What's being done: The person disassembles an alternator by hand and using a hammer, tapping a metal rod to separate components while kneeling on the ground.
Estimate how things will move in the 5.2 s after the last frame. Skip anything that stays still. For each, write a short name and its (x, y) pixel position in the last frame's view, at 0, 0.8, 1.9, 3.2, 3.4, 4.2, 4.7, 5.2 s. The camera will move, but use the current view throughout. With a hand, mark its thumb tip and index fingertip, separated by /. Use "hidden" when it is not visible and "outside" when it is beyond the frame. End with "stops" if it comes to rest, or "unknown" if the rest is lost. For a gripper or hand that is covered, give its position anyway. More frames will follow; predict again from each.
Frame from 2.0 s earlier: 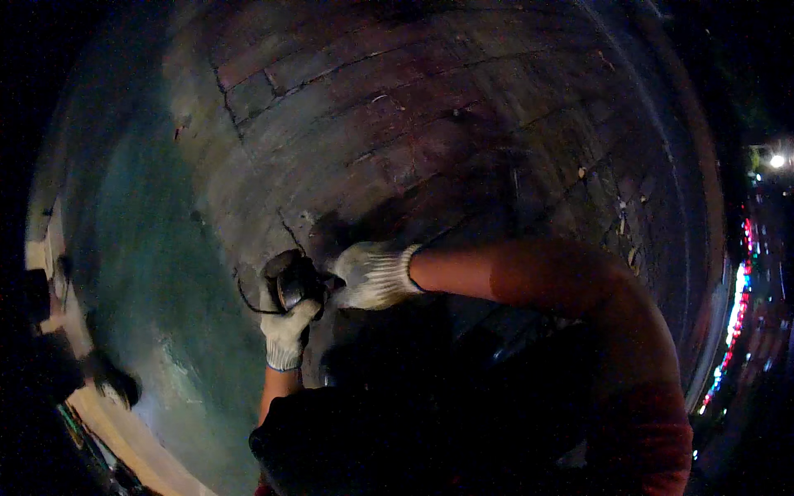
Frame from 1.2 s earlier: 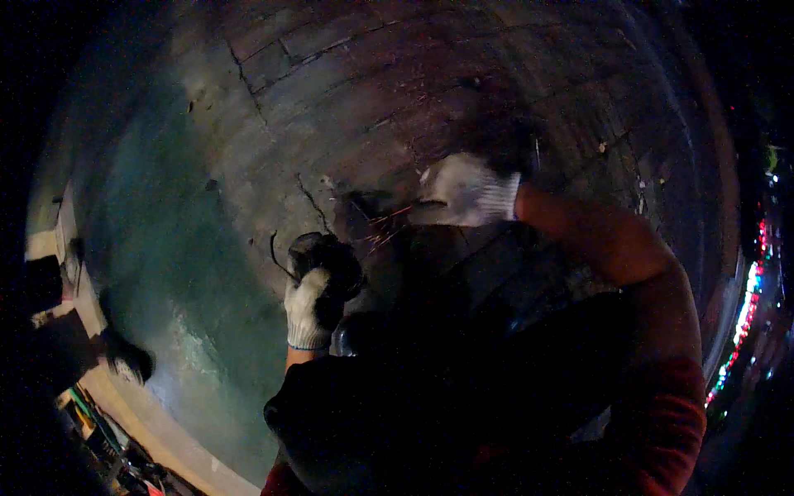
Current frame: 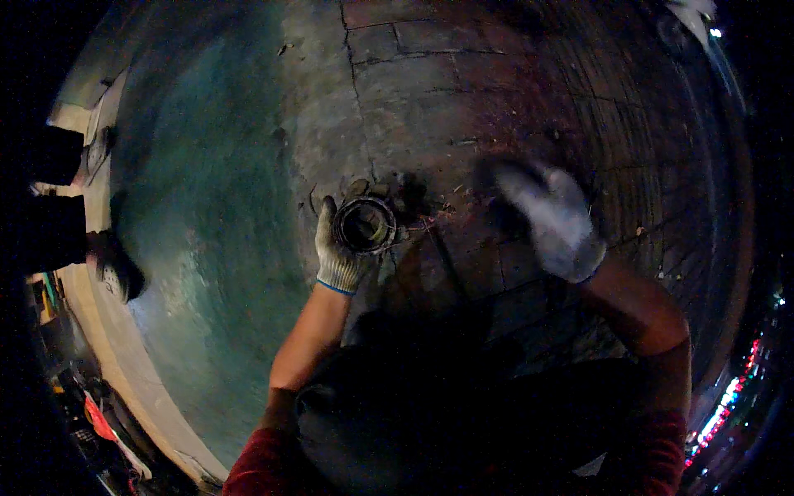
round metal alternator stator ring: (365, 224) (386, 224) (409, 230) (377, 231) (390, 223) (398, 229) (385, 224) (383, 206)
left hand: (324, 197)/(364, 180) (343, 202)/(382, 190) (404, 246)/(396, 211) (349, 213)/(391, 202) (345, 188)/(401, 179) (355, 195)/(408, 192) (345, 200)/(381, 203) (346, 191)/(383, 190)
right hand: (506, 183)/(488, 160) (410, 260)/(407, 244) (419, 276)/(429, 270) (420, 225)/(437, 212) (437, 255)/(429, 230) (430, 285)/(423, 264) (418, 266)/(413, 255) (472, 280)/(460, 246)

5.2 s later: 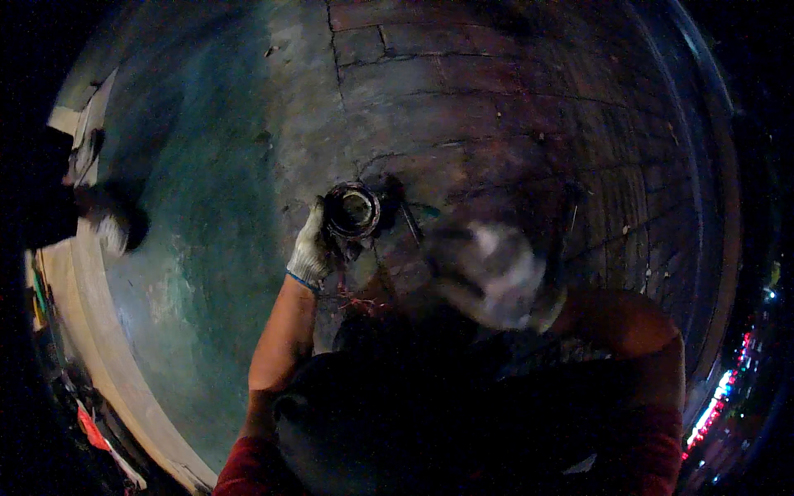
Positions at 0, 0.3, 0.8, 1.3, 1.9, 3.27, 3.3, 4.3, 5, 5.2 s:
round metal alternator stator ring: (352, 210) (340, 218) (339, 220) (349, 227) (344, 210) (340, 200) stops
long steel chisel rod: (419, 242) (419, 242) (419, 242) (419, 242) (419, 242) (419, 242) (419, 242) (419, 242) (405, 232) (414, 232)
heavy hammer with metal handle: (574, 211) (574, 211) (574, 211) (574, 211) (542, 206) (556, 237) (555, 236) (585, 267) (580, 249) (578, 245)
left hand: (314, 196)/(352, 192) (296, 202)/(340, 199) (322, 225)/(332, 210) (337, 234)/(349, 211) (335, 212)/(326, 197) (337, 230)/(331, 206) (337, 230)/(332, 205) (407, 230)/(414, 213) (405, 246)/(399, 238) (409, 247)/(400, 232)
right hand: (444, 286)/(430, 250) (553, 195)/(561, 180) (551, 230)/(557, 209) (544, 219)/(557, 198) (538, 187)/(549, 181) (549, 243)/(549, 241) (552, 243)/(551, 241) (567, 257)/(568, 250) (572, 262)/(575, 251) (573, 265)/(576, 254)

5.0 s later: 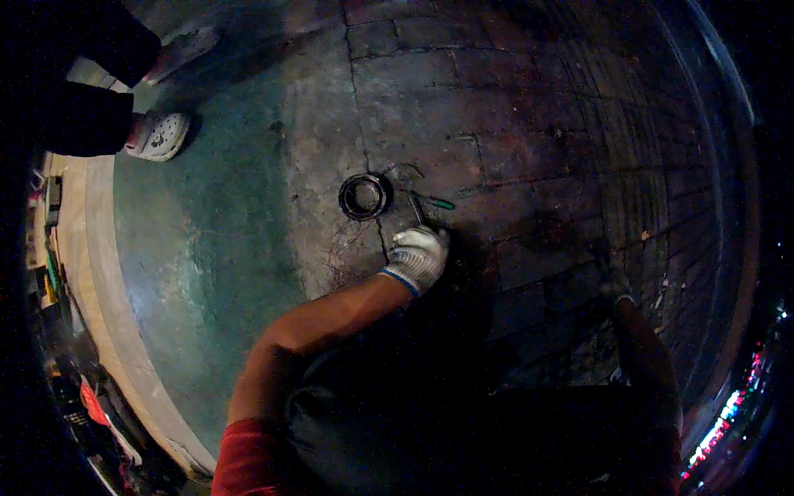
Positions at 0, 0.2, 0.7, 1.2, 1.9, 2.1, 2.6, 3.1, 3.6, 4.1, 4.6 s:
long steel chisel rod: (426, 236) (434, 236) (417, 242) (405, 236) (372, 218) (353, 208) (419, 281) (244, 171) (316, 262) (341, 267) (283, 193)
heavy hammer with metal handle: (606, 274) (607, 269) (599, 262) (598, 261) (595, 259) (548, 256) (558, 282) (558, 282) (558, 269) (557, 256) (590, 225)
tangle of thin copper wire: hidden hidden hidden hidden (372, 178) (385, 181) (455, 222) hidden hidden hidden hidden
left hand: (428, 250)/(422, 241) (431, 252)/(424, 235) (426, 271)/(432, 257) (452, 227)/(449, 209) (348, 205)/(339, 175) (341, 215)/(337, 187) (412, 273)/(423, 257) (232, 158)/(248, 140) (339, 253)/(340, 243) (357, 258)/(356, 241) (287, 178)/(301, 168)
right hand: (600, 285)/(604, 274) (600, 289)/(605, 278) (592, 284)/(598, 269) (595, 286)/(603, 270) (588, 278)/(599, 254) (571, 260)/(581, 229) (474, 222)/(464, 203) (629, 198)/(632, 183) (553, 287)/(560, 283) (553, 277)/(556, 274) (583, 224)/(579, 215)

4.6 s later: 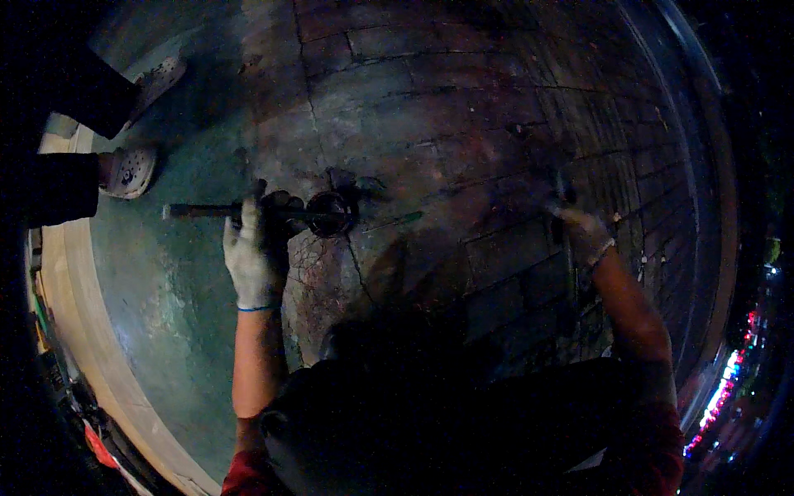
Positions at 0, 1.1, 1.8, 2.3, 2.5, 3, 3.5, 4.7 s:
long steel chisel rod: (248, 212) (416, 235) hidden hidden hidden hidden hidden (393, 205)
heavy hammer with metal handle: (564, 205) (472, 232) (462, 206) (484, 186) (484, 195) (478, 204) (452, 239) (475, 213)
left hand: (252, 196)/(266, 184) (417, 251)/(416, 228) (423, 219)/(420, 195) (415, 221)/(417, 198) (418, 229)/(421, 202) (411, 223)/(410, 190) (406, 208)/(403, 177) (420, 229)/(429, 198)
right hand: (559, 205)/(553, 197) (494, 244)/(494, 205) (561, 259)/(568, 215) (545, 266)/(551, 220) (546, 276)/(551, 230) (542, 281)/(546, 234) (532, 286)/(535, 236) (529, 295)/(530, 240)

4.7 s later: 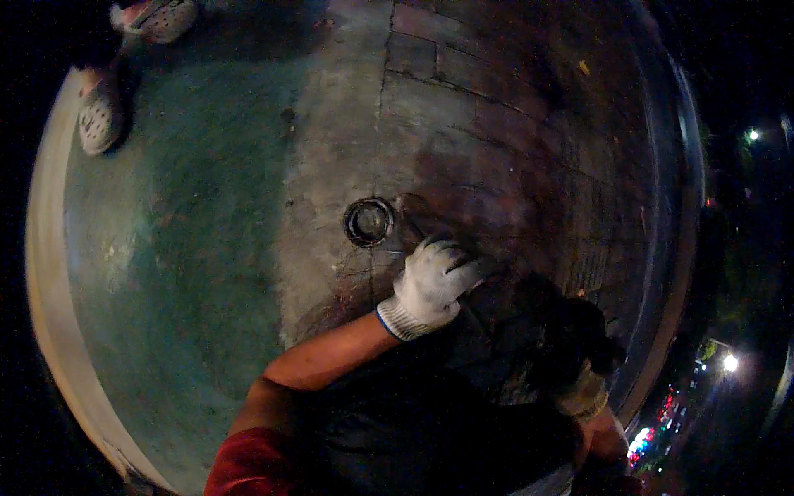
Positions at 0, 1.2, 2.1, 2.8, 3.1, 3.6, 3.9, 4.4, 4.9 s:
long steel chisel rod: (440, 253) hidden (419, 272) (411, 271) (409, 269) (423, 271) (425, 260) stops
heavy hammer with metal handle: (571, 325) (546, 375) (544, 340) (525, 327) (514, 320) (524, 322) (515, 319) (564, 368) (563, 329)
left hand: (457, 284)/(481, 263) (456, 255)/(458, 233) (437, 266)/(442, 238) (437, 261)/(431, 234) (435, 257)/(438, 228) (443, 266)/(446, 245) (443, 243)/(447, 225) (443, 235)/(434, 228) (436, 257)/(450, 230)
right hand: (546, 369)/(559, 330) (546, 371)/(557, 330) (524, 358)/(532, 314) (524, 367)/(533, 323) (507, 365)/(511, 319) (508, 366)/(509, 322) (503, 364)/(496, 329) (530, 349)/(498, 327) (541, 354)/(524, 346)

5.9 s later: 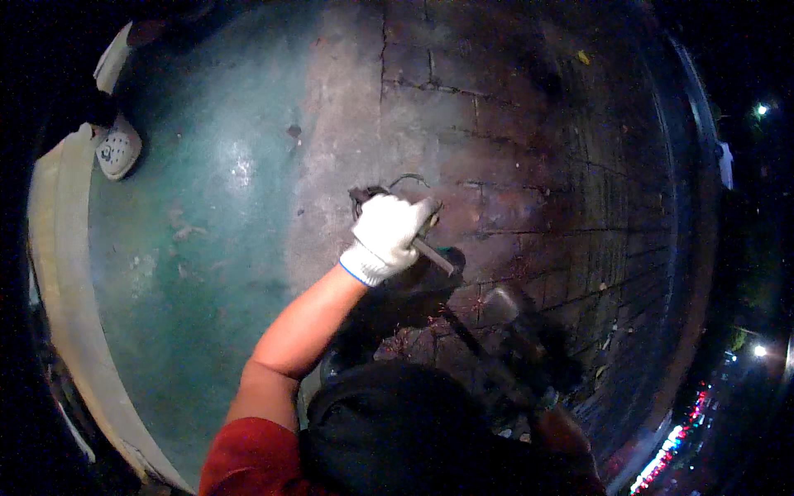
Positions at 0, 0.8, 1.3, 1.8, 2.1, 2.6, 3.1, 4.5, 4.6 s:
round metal alternator stator ring: (371, 208) (371, 208) (371, 208) (371, 208) (371, 208) (371, 208) (371, 208) (389, 239) (390, 240)
long steel chisel rod: (406, 237) (409, 252) (409, 247) (408, 244) (413, 242) (419, 249) (409, 226) (427, 286) (427, 288)
heavy hammer with metal handle: (521, 330) (516, 314) (511, 308) (539, 315) (572, 365) (550, 319) (518, 310) (525, 267) (521, 267)
left hand: (416, 235)/(428, 207) (428, 251)/(440, 218) (431, 232)/(436, 212) (429, 227)/(437, 207) (427, 238)/(442, 210) (435, 247)/(448, 218) (419, 222)/(433, 192) (437, 291)/(462, 253) (436, 294)/(462, 257)
right hand: (481, 337)/(484, 310) (481, 352)/(481, 320) (475, 364)/(476, 329) (499, 358)/(505, 318) (481, 346)/(485, 308) (509, 353)/(518, 311) (487, 356)/(491, 310) (493, 327)/(506, 282) (492, 325)/(507, 280)

